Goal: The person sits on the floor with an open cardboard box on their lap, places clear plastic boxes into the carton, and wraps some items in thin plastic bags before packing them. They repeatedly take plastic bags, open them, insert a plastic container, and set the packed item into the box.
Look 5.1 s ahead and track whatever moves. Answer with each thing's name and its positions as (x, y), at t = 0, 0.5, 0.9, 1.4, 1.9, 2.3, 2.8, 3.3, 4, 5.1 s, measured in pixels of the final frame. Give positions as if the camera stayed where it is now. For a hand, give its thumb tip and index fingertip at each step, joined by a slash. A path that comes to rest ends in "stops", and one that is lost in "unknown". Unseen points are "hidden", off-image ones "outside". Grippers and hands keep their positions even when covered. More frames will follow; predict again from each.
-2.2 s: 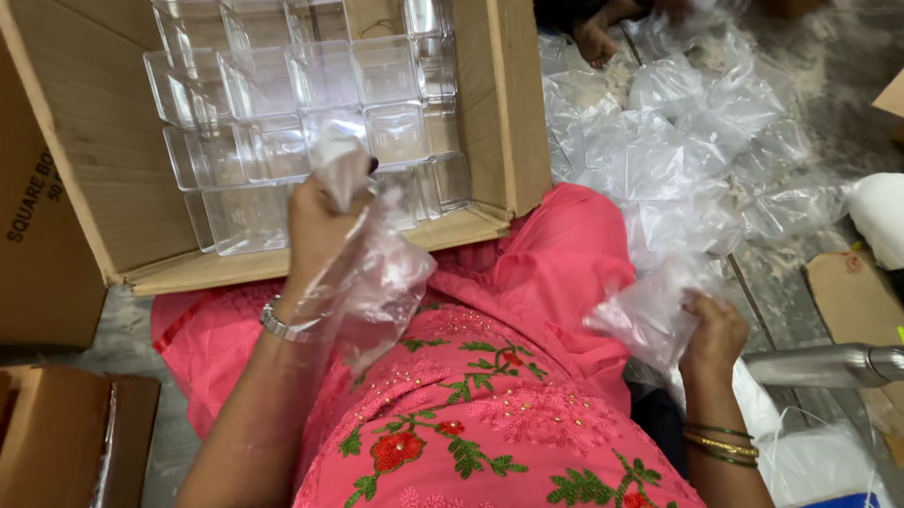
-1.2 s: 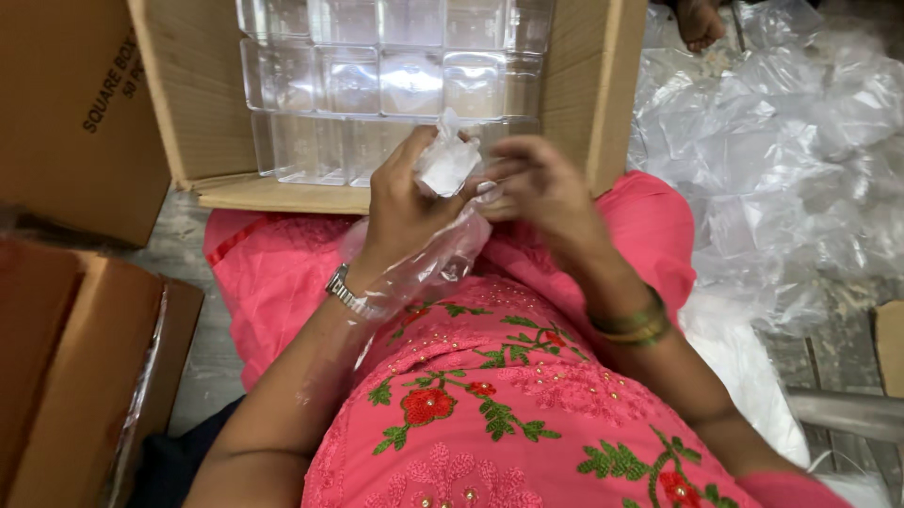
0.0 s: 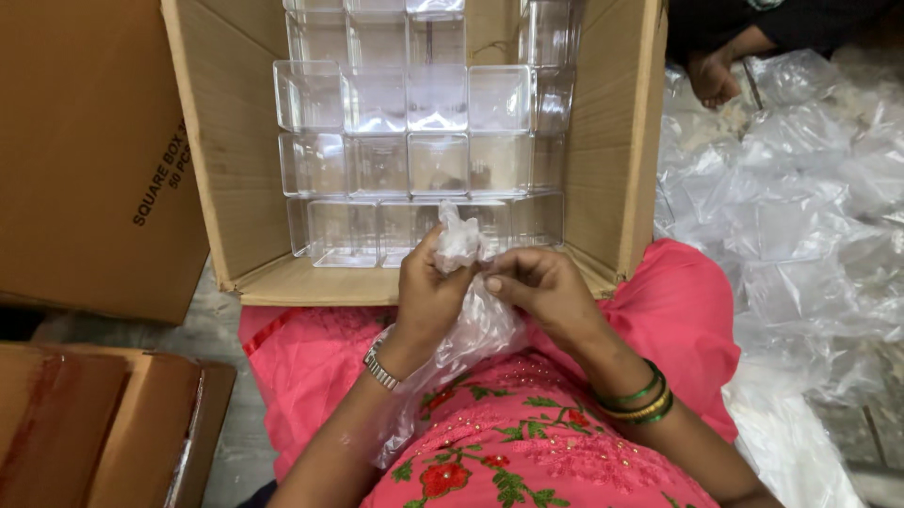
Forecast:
bunch of thin plastic bags: (455, 317) (456, 331) (450, 294) (425, 285) (438, 301) (480, 311) (519, 358) (500, 320) (489, 331) (365, 301)
thin clear plastic bag: (483, 317) (497, 309) (477, 290) (481, 249) (469, 226) (534, 237) (660, 357) (793, 315) hidden hidden
clear square plastic container: (487, 229) (487, 229) (487, 229) (477, 227) (469, 226) (527, 246) (669, 371) (794, 319) hidden hidden
thin clear plastic bag: hidden hidden hidden hidden hidden hidden hidden hidden (502, 310) (412, 250)
left hand: (476, 260)/(473, 238) (465, 266)/(477, 266) (471, 239)/(478, 249) (426, 212)/(433, 197) (434, 206)/(445, 201) (495, 208)/(498, 207) (595, 285)/(592, 276) (492, 227)/(506, 216) (491, 245)/(492, 221) (346, 221)/(357, 228)
right hand: (488, 279)/(481, 270) (607, 216)/(590, 240) (497, 258)/(489, 247) (559, 195)/(558, 187) (510, 221)/(485, 197) (598, 211)/(591, 168) (626, 367)/(613, 300) (799, 323)/(863, 351) (492, 269)/(492, 263) (459, 186)/(463, 180)

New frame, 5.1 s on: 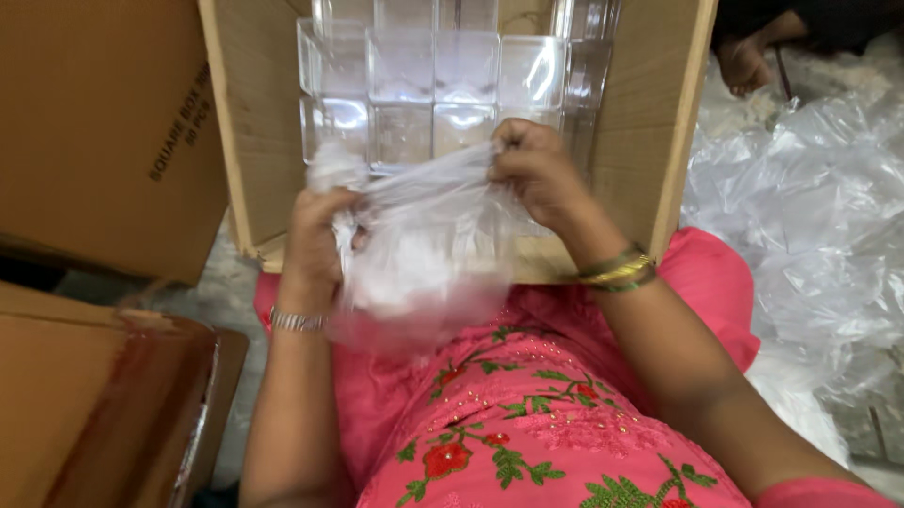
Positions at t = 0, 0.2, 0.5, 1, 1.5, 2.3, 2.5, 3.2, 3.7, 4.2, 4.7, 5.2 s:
bunch of thin plastic bags: (388, 275) (412, 280) (415, 281) (461, 302) (504, 315) (507, 290) (520, 300) (461, 319) (461, 325) (480, 327) (466, 314) (371, 273)
thin clear plastic bag: (438, 226) (447, 194) (452, 209) (553, 265) (725, 249) (776, 262) (776, 262) hidden hidden hidden hidden hidden
clear square plastic container: (443, 206) (444, 205) (449, 214) (553, 272) (731, 252) (776, 262) (776, 262) hidden hidden hidden hidden hidden
thin clear plastic bag: hidden hidden hidden hidden hidden hidden hidden (504, 275) (504, 279) (534, 273) (530, 246) (367, 193)
left hand: (374, 193)/(384, 201) (393, 186)/(382, 187) (397, 182)/(390, 188) (479, 201)/(478, 222) (543, 230)/(525, 209) (507, 205)/(504, 181) (520, 203)/(531, 181) (478, 242)/(472, 230) (471, 242)/(468, 234) (490, 233)/(497, 243) (453, 199)/(490, 213) (358, 179)/(352, 169)
right hand: (488, 164)/(492, 158) (447, 166)/(443, 153) (455, 181)/(446, 177) (542, 244)/(518, 200) (778, 246)/(784, 216) (757, 254)/(813, 250) (542, 265)/(555, 249) (515, 229)/(517, 213) (535, 245)/(539, 207) (578, 232)/(574, 243) (606, 185)/(593, 184) (414, 175)/(407, 162)

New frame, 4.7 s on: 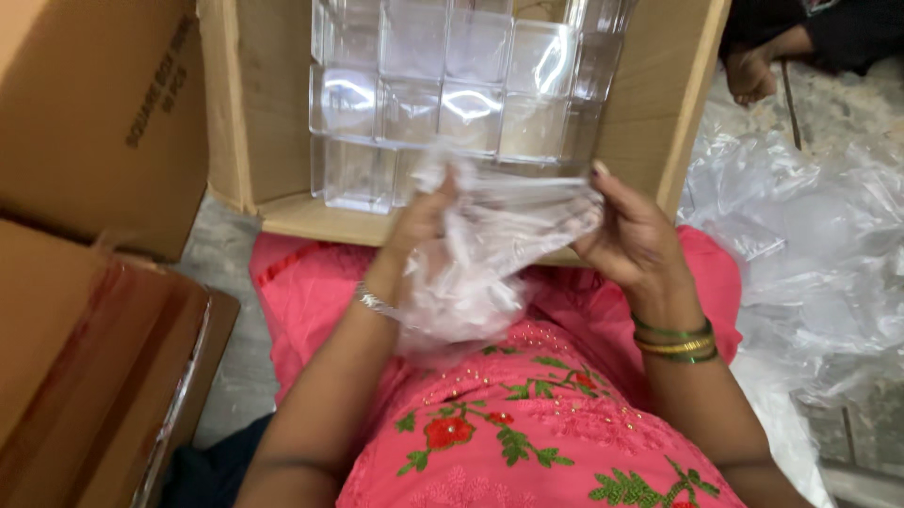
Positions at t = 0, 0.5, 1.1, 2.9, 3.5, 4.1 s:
bunch of thin plastic bags: (455, 289) (362, 247) (391, 269) (428, 117) outside outside
thin clear plastic bag: (523, 223) (363, 167) (411, 165) hidden hidden hidden
clear square plastic container: (359, 176) (369, 169) (410, 172) hidden hidden hidden
left hand: (449, 173)/(485, 191) (355, 150)/(349, 141) (382, 163)/(398, 156) (518, 280)/(576, 242) outside outside
right hand: (600, 164)/(588, 163) (411, 153)/(405, 140) (471, 144)/(456, 116) (843, 105)/(903, 66) outside outside

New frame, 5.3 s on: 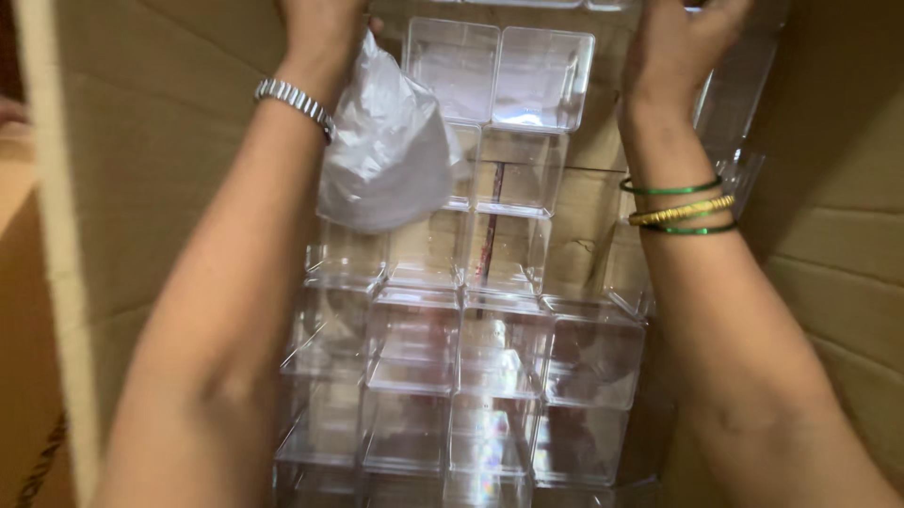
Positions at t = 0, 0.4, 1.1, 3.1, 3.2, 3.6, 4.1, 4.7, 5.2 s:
bunch of thin plastic bags: hidden (291, 496) (310, 478) hidden hidden outside outside outside outside
row of clear square containers: hidden (485, 381) (462, 326) hidden hidden (442, 380) stops
row of clear square containers: hidden hidden hidden hidden (518, 473) (496, 463) outside outside outside
clear square plastic container: hidden hidden hidden hidden (658, 480) (612, 471) outside outside outside

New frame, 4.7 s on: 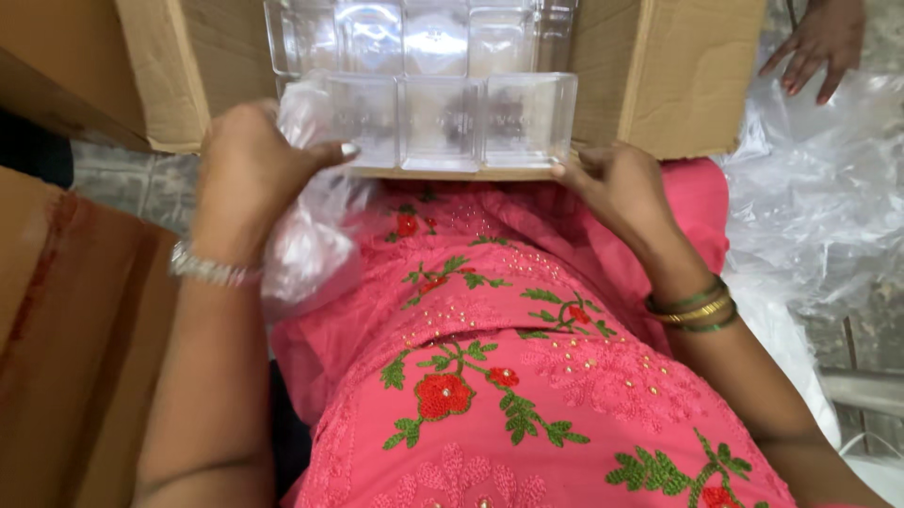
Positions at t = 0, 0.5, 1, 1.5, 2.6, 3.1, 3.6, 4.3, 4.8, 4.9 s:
bunch of thin plastic bags: (311, 226) (444, 208) (415, 197) (412, 222) (416, 208) (438, 218) (423, 222) stops
thin clear plastic bag: hidden (483, 173) (497, 134) (506, 128) (484, 111) (502, 197) (485, 142) (506, 116) (506, 112) (504, 105)
clear square plastic container: (527, 121) (540, 88) stops
left hand: (351, 160)/(309, 142) (440, 43)/(468, 16) (418, 43)/outside (435, 81)/(434, 45) (439, 62)/(442, 75) (466, 92)/(474, 79) (450, 101)/(464, 83) (469, 103)/(455, 84) (450, 102)/(446, 94) (445, 90)/(446, 98)
right hand: (556, 167)/(574, 166) (501, 126)/(499, 124) (525, 81)/(513, 69) (550, 134)/(550, 107) (527, 168)/(516, 165) (498, 134)/(483, 108) (533, 109)/(551, 112) (572, 103)/(566, 90) (577, 114)/(576, 101) (576, 121)/(575, 107)

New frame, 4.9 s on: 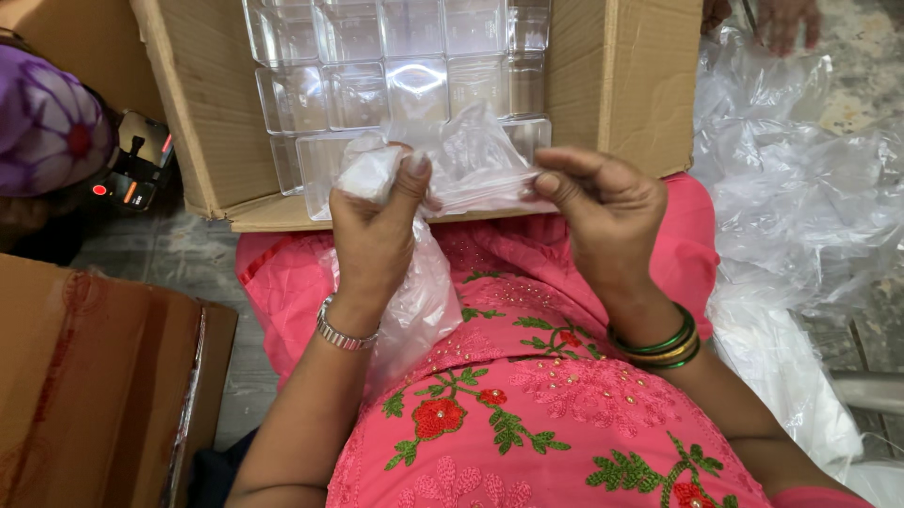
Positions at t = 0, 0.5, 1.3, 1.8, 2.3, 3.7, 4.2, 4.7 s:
bunch of thin plastic bags: (410, 289) (405, 293) (384, 282) (393, 290) (386, 304) (415, 275) (444, 289) (423, 272)
thin clear plastic bag: (480, 167) (486, 154) (329, 220) (494, 233) (507, 241) (520, 237) (528, 209) (619, 272)
clear square plastic container: (514, 155) (514, 155) (514, 155) (514, 155) (514, 155) (514, 155) (532, 208) (612, 279)
left hand: (421, 160)/(424, 164) (444, 184)/(445, 187) (465, 220)/(474, 218) (443, 200)/(441, 194) (440, 202)/(391, 146) (452, 200)/(453, 166) (476, 172)/(468, 147) (518, 212)/(525, 196)
right hand: (551, 176)/(549, 162) (584, 172)/(576, 171) (497, 266)/(497, 196) (550, 205)/(570, 205) (547, 188)/(566, 161) (621, 179)/(606, 164) (575, 172)/(561, 150) (563, 274)/(535, 234)

